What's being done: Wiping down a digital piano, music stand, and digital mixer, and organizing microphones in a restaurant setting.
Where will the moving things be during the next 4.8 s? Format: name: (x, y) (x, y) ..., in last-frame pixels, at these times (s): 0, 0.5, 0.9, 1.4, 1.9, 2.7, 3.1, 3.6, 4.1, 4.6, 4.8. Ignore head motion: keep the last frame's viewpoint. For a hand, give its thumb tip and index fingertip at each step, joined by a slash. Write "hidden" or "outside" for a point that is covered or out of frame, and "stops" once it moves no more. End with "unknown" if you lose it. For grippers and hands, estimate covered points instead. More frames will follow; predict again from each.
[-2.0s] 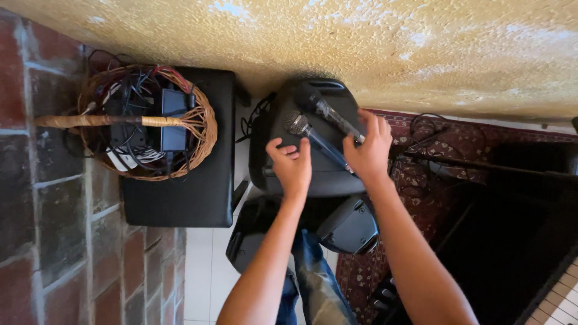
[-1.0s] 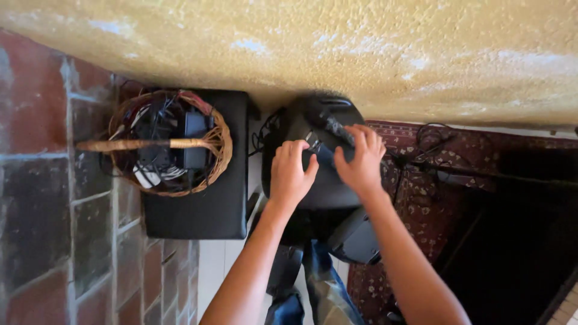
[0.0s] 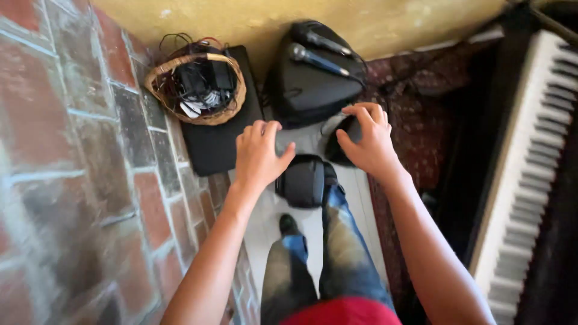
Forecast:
left hand: (292, 141)/(280, 124) (375, 261)/(372, 238) outside outside outside outside outside outside outside outside outside
right hand: (342, 131)/(348, 107) (431, 278)/(445, 255) outside outside outside outside outside outside outside outside outside

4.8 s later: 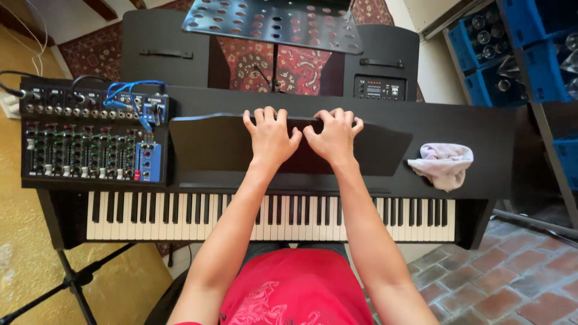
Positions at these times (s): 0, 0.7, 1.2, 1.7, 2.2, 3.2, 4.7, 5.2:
black piano music rest: (291, 144) (289, 153) (285, 154) (285, 153) (289, 145) (291, 143) (236, 114) (236, 114)
left hand: (296, 131)/(282, 116) (294, 151)/(282, 138) (293, 169)/(281, 156) (295, 185)/(283, 173) (293, 167)/(282, 155) (294, 149)/(286, 129) (372, 209)/(368, 199) (361, 210)/(359, 196)
right hand: (309, 130)/(316, 122) (310, 151)/(318, 140) (311, 172)/(318, 161) (312, 187)/(318, 178) (311, 168)/(318, 157) (311, 150)/(318, 137) (415, 208)/(421, 197) (398, 210)/(405, 197)

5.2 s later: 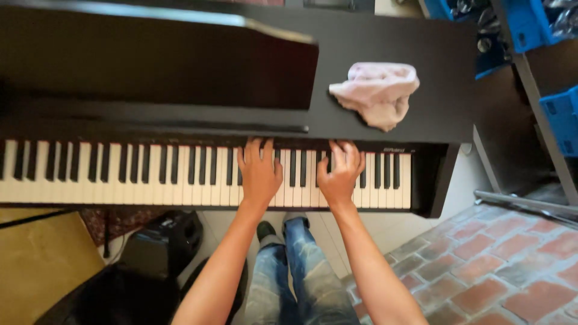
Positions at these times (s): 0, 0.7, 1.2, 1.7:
pale pink cloth: (378, 93) (378, 93) (377, 99) (447, 140)
left hand: (277, 162)/(271, 141) (329, 167)/(327, 151) (379, 142)/(386, 115) (431, 151)/(428, 155)
right hand: (326, 160)/(332, 142) (369, 166)/(380, 148) (395, 139)/(396, 137) (420, 166)/(440, 148)

